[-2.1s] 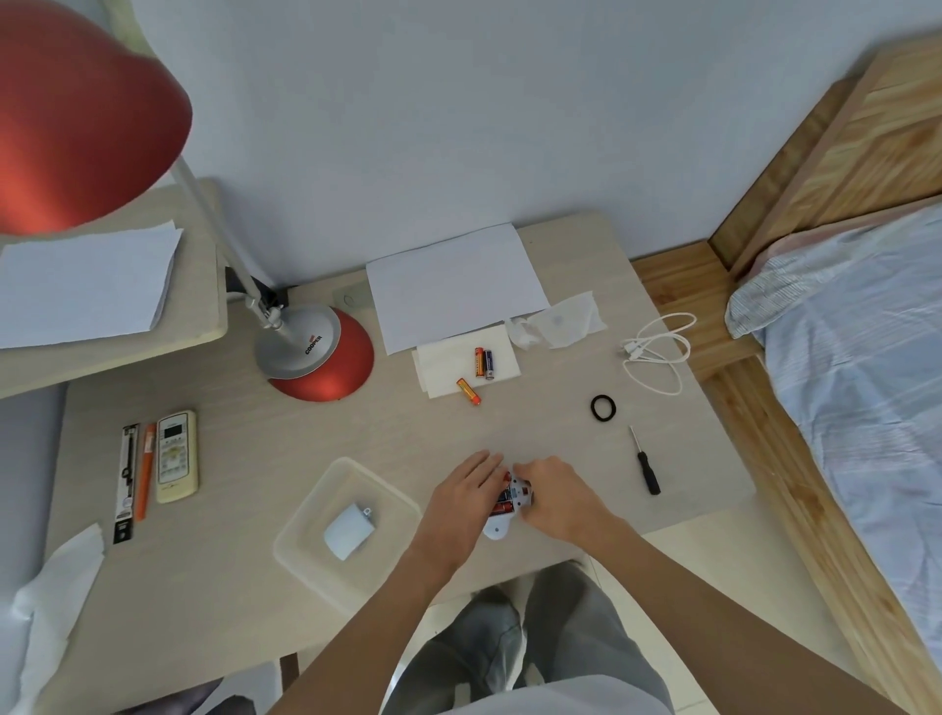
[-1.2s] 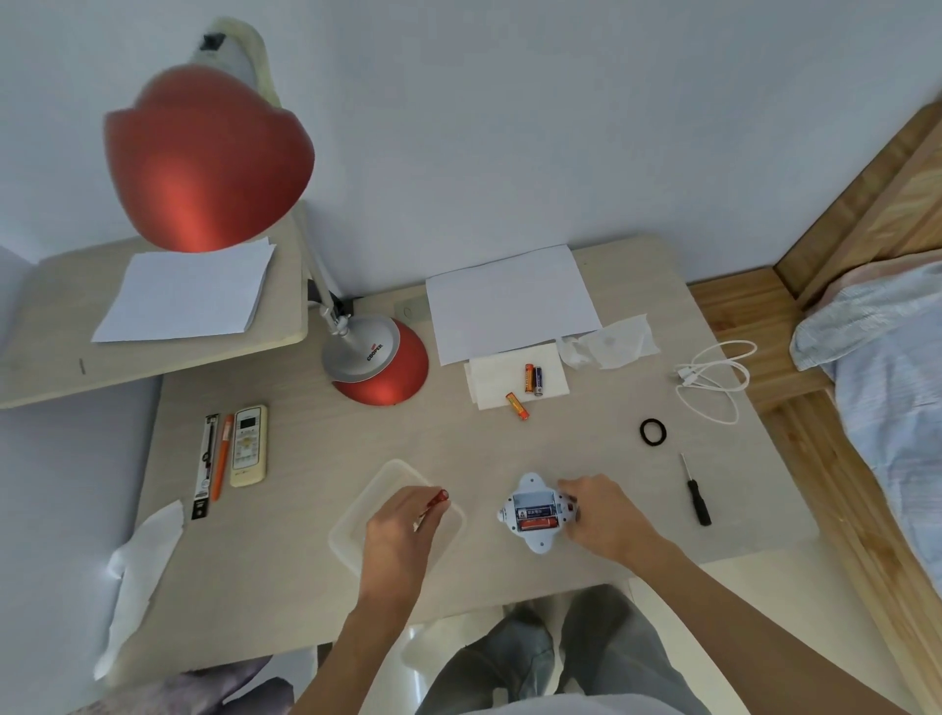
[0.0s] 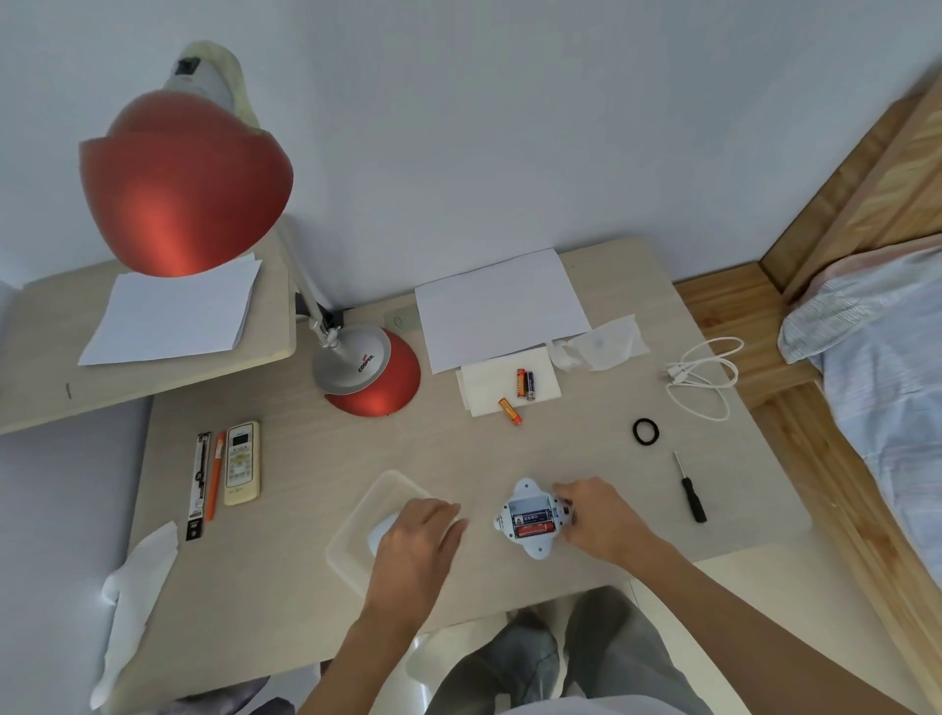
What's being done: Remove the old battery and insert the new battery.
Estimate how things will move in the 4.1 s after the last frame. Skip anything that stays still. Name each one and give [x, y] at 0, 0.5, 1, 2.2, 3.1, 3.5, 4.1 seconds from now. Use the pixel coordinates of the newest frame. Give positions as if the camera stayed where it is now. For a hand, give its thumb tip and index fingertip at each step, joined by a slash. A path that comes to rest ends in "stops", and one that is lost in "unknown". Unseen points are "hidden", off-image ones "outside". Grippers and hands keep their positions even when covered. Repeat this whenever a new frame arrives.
light blue plastic toy: [533, 517] [539, 520] [539, 508] [545, 491] [546, 493] [550, 495] [554, 496]
dark blue battery: [531, 517] [541, 517] hidden hidden hidden [549, 495] [555, 494]
red battery: [534, 528] [537, 529] [536, 517] [550, 504] stops
left hand: [459, 528]/[455, 512] [525, 546]/[542, 493] [525, 535]/[545, 488] [551, 514]/[538, 469] [549, 515]/[539, 470] [554, 519]/[540, 472] [536, 519]/[544, 494]
right hand: [562, 522]/[558, 514] [552, 518]/[547, 491] [560, 509]/[557, 476] [583, 510]/[547, 467] [583, 524]/[548, 480] [574, 517]/[569, 475] [567, 510]/[565, 477]

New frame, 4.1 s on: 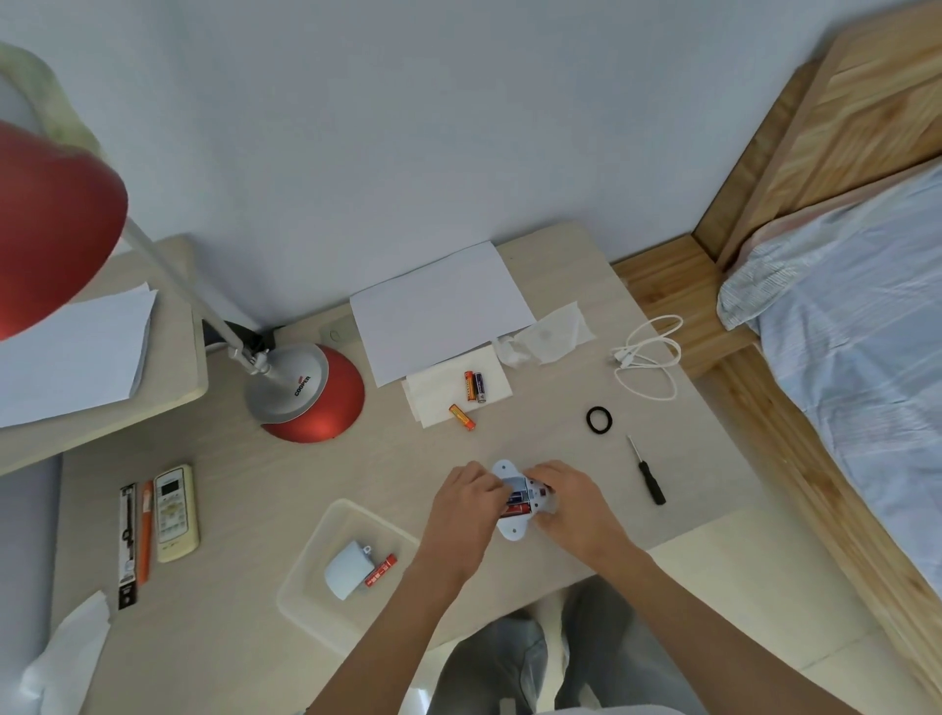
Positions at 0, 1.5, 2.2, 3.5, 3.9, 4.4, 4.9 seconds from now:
dark blue battery: [517, 497] [399, 583] hidden [389, 576] stops
left hand: [501, 525]/[505, 498] [396, 586]/[396, 578] [478, 521]/[469, 481] [500, 528]/[520, 499] [499, 522]/[519, 491] [519, 517]/[514, 487] [532, 514]/[524, 489]

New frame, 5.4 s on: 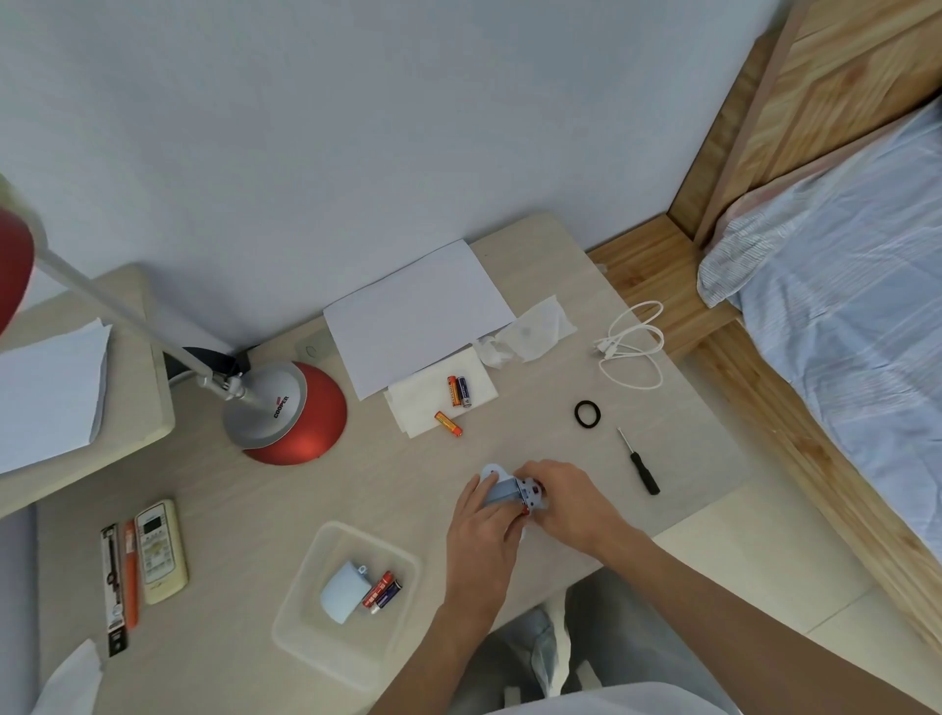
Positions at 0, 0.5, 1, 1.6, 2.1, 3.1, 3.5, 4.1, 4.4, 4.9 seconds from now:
light blue plastic toy: [506, 494] [506, 501] [506, 500] [506, 501] [510, 502] [519, 509] stops
red battery: [501, 512] [481, 516] [378, 620] [391, 612] stops
orange battery: [449, 423] [449, 423] [449, 423] [449, 423] [449, 423] [465, 439] [511, 480] [516, 482] stops
left hand: [531, 524]/[524, 498] [476, 529]/[473, 513] [397, 620]/[393, 607] [399, 612]/[392, 608] [424, 476]/[411, 449] [463, 443]/[463, 440] [501, 494]/[514, 464] [523, 483]/[521, 480] [524, 483]/[523, 483] [525, 498]/[513, 472]

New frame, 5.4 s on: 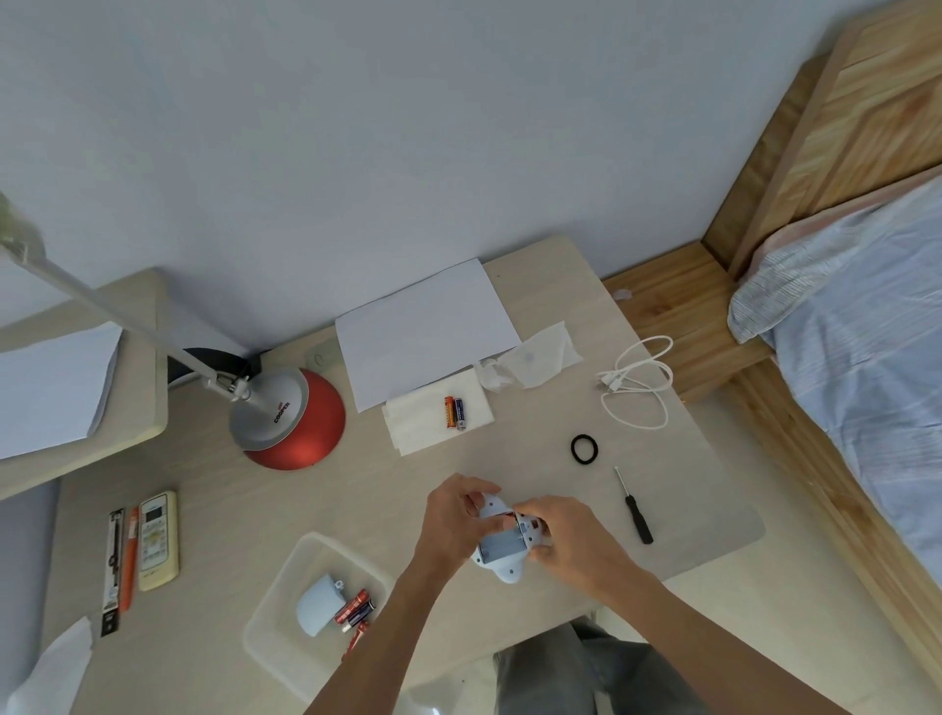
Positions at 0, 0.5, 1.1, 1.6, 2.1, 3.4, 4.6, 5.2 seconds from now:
orange battery: [450, 411] [450, 411] [442, 421] [446, 509] [491, 532] [503, 538] stops
left hand: [513, 523]/[500, 494] [446, 441]/[434, 397] [450, 437]/[440, 410] [463, 527]/[443, 506] [502, 539]/[501, 525] [510, 551]/[503, 536] [454, 434]/[435, 410] [459, 435]/[459, 423]

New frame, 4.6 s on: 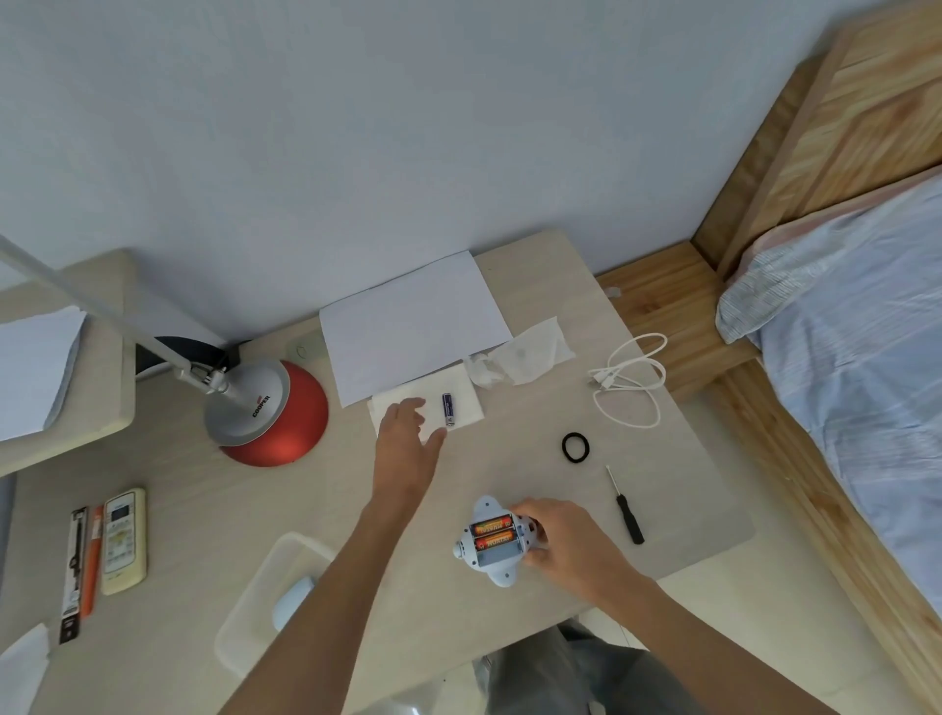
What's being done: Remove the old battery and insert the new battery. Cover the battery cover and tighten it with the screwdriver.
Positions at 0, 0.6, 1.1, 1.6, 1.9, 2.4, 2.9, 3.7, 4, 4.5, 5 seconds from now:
dark blue battery: [449, 410] [448, 420] [457, 447] [484, 534] [490, 547] [491, 550] [498, 557] stops
left hand: [442, 430]/[423, 405] [447, 432]/[447, 419] [460, 454]/[463, 428] [498, 535]/[506, 524] [505, 548]/[503, 537] [508, 549]/[514, 537] [508, 552]/[514, 546] [497, 554]/[499, 529] [478, 540]/[475, 517] [292, 642]/[284, 588] [309, 619]/[297, 587]

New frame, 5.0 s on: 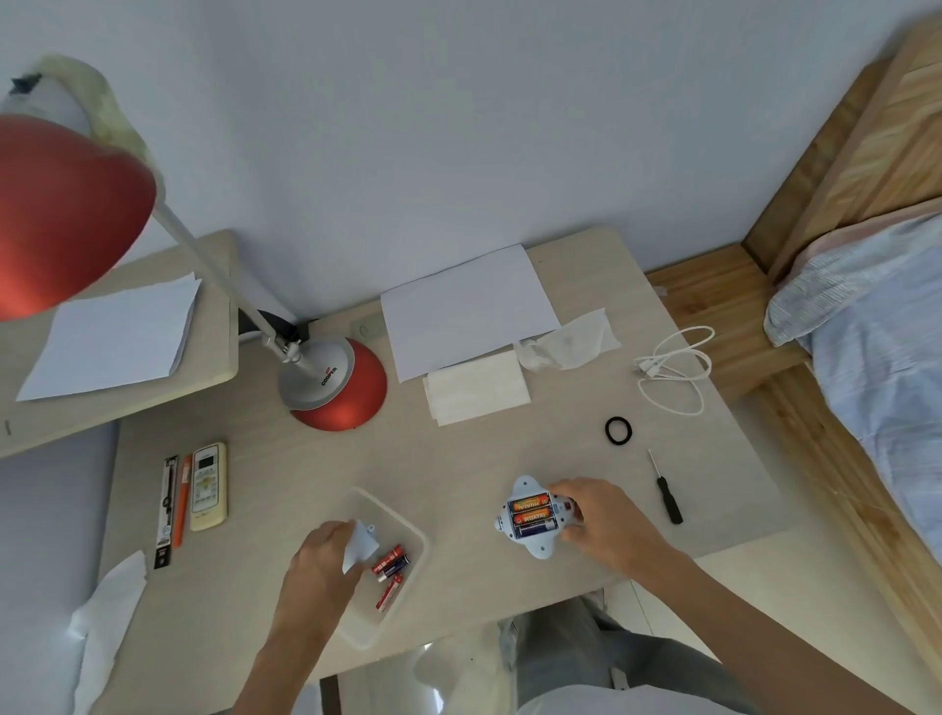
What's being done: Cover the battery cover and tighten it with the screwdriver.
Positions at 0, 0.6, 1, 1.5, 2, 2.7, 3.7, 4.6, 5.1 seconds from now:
light blue battery cover: [359, 545] [530, 501] [529, 511] [526, 513] [523, 515] [522, 517] [529, 512] stops
small black screwdriver: [665, 492] [665, 492] [665, 492] [665, 492] [665, 492] [665, 492] [657, 473] [591, 497] [593, 500]
left hand: [364, 567]/[355, 539] [541, 525]/[537, 478] [539, 532]/[533, 486] [533, 534]/[528, 489] [538, 547]/[525, 490] [541, 548]/[529, 484] [536, 542]/[528, 476] [542, 542]/[531, 474] [546, 541]/[535, 475]
right hand: [560, 527]/[549, 497] [565, 527]/[552, 504] [560, 526]/[548, 500] [562, 522]/[543, 503] [549, 544]/[542, 511] [541, 510]/[565, 517] [666, 478]/[666, 478] [585, 496]/[589, 507] [585, 498]/[593, 510]

